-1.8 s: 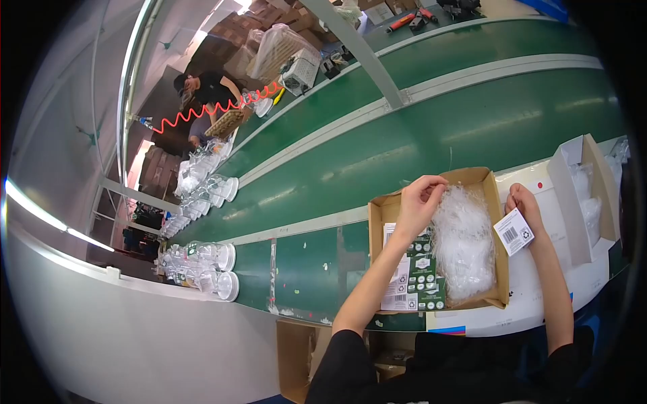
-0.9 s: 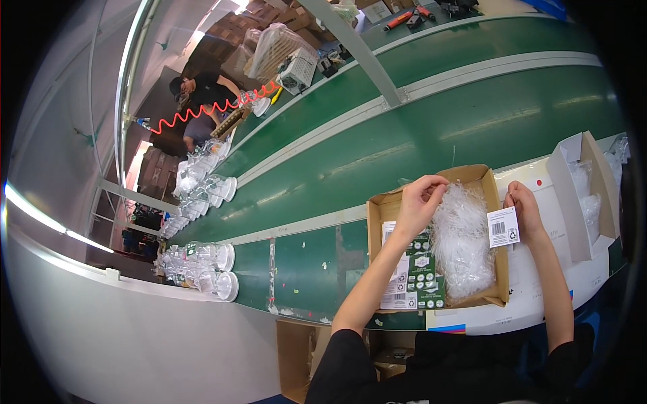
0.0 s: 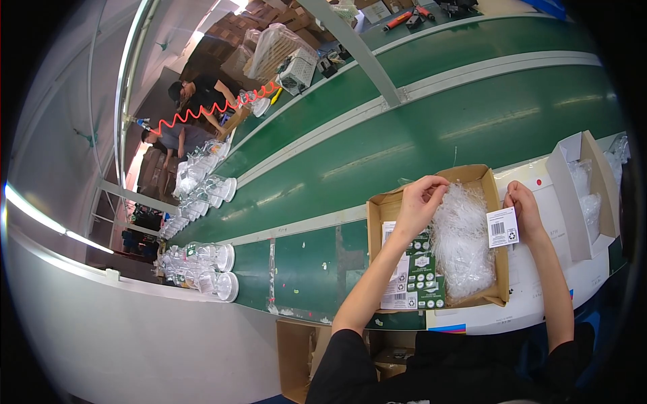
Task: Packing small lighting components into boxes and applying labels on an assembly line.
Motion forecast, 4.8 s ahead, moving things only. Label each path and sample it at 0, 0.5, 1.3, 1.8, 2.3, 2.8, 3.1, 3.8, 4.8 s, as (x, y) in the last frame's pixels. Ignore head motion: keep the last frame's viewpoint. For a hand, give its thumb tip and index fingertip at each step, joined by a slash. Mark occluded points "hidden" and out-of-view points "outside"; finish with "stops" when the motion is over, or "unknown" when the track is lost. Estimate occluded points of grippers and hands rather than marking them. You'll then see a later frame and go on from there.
thin clear plastic tag fastener: (452, 171) (453, 170) (452, 175) (451, 180) (450, 179) (444, 181) (445, 182) (444, 183) (435, 165)
left hand: (444, 187)/(447, 184) (445, 187)/(448, 184) (446, 187)/(449, 183) (446, 188)/(449, 184) (444, 187)/(447, 183) (444, 186)/(445, 188) (443, 185)/(448, 183) (444, 184)/(448, 185) (432, 176)/(430, 169)

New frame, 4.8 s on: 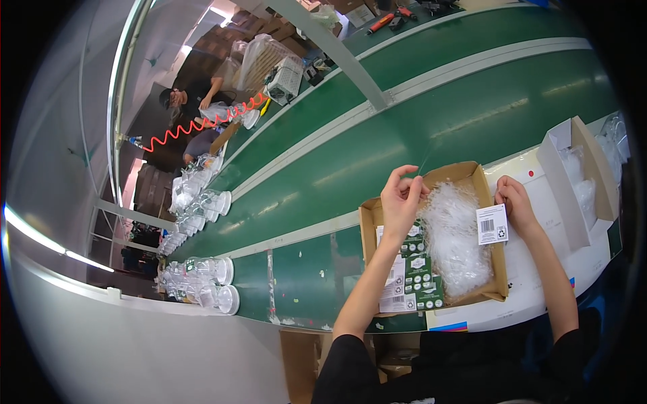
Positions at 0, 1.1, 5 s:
thin clear plastic tag fastener: (423, 166) (432, 162) (429, 184)
left hand: (420, 177)/(418, 171) (423, 178)/(426, 176) (428, 183)/(432, 180)

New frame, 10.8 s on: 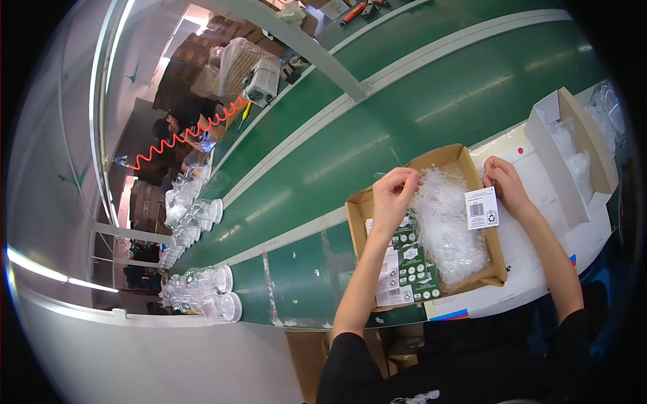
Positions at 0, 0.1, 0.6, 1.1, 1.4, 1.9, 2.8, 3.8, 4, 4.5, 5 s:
folded green and white barcode hang tag: hidden (483, 208) (484, 208) (483, 208) (484, 208) (482, 209) (477, 209) (463, 205) (463, 205) (463, 205) (458, 208)
thin clear plastic tag fastener: (402, 165) (404, 165) (404, 162) (398, 161) (398, 161) (397, 167) (415, 174) hidden hidden hidden hidden
left hand: (414, 175)/(420, 179) (416, 175)/(421, 180) (417, 175)/(422, 181) (415, 172)/(422, 180) (414, 171)/(422, 179) (411, 171)/(422, 178) (416, 177)/(421, 176) (404, 172)/(409, 168) (399, 171)/(405, 168) (404, 173)/(407, 169) (394, 174)/(398, 176)

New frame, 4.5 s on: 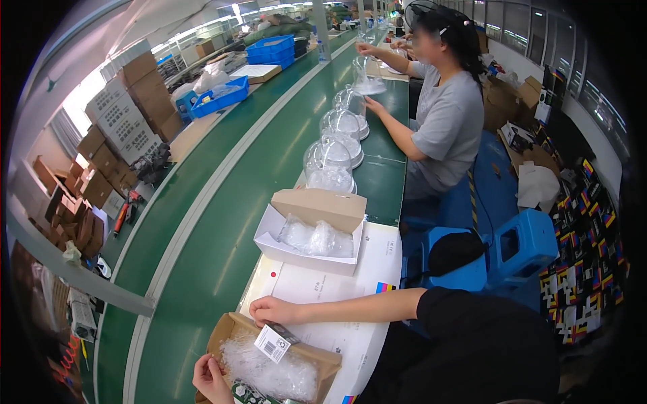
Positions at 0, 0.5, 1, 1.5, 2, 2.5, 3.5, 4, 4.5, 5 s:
folded green and white barcode hang tag: (273, 342) (273, 347) (283, 339) (264, 336) stops
folded green and white barcode hang tag: hidden hidden hidden hidden (236, 395) outside outside outside outside outside
thin clear plastic tag fastener: hidden hidden hidden hidden hidden hidden (284, 340) (324, 395) (318, 393) (321, 398)
left hand: (211, 359)/(211, 355) (205, 365)/(210, 364) (213, 358)/(221, 357) (228, 385)/(209, 373) outside/(240, 400) outside outside outside/(315, 403) (328, 400)/(317, 398) (332, 403)/(329, 394)
right hand: (252, 317)/(258, 322) (253, 320)/(255, 325) (260, 313)/(262, 315) (239, 314)/(241, 315) (284, 375)/(272, 376) (276, 363)/(267, 364) (295, 342)/(297, 342) (332, 390)/(325, 391) (326, 391)/(320, 391) (332, 399)/(327, 399)

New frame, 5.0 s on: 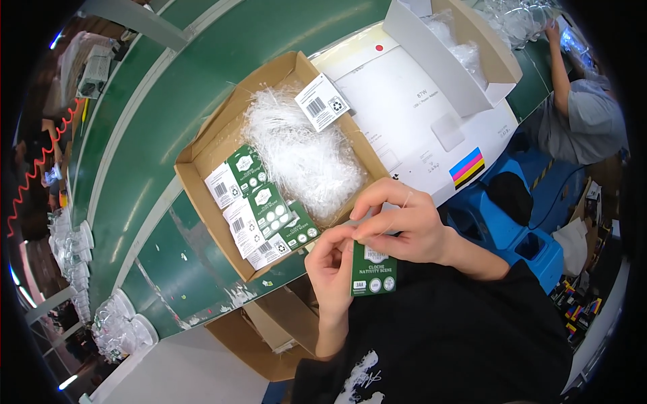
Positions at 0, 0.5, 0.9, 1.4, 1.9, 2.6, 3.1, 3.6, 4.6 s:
folded green and white barcode hang tag: (374, 271) (379, 277) (367, 277) (376, 269) (374, 283) (387, 283) (353, 222) (355, 223) hidden
thin clear plastic tag fastener: (353, 228) (368, 251) (361, 242) (363, 237) (350, 249) (362, 250) (365, 247) (369, 248) (361, 252)
left hand: (351, 240)/(354, 226) (355, 241)/(352, 243) (346, 239)/(349, 238) (352, 237)/(350, 232) (329, 237)/(341, 241) (356, 252)/(339, 237) (362, 252)/(341, 231) (365, 252)/(341, 230) (358, 253)/(323, 236)
right hand: (363, 238)/(361, 234) (382, 264)/(381, 259) (379, 254)/(374, 250) (374, 242)/(376, 234) (371, 261)/(375, 250) (372, 251)/(367, 244) (374, 244)/(367, 239) (375, 243)/(368, 240) (367, 251)/(365, 246)

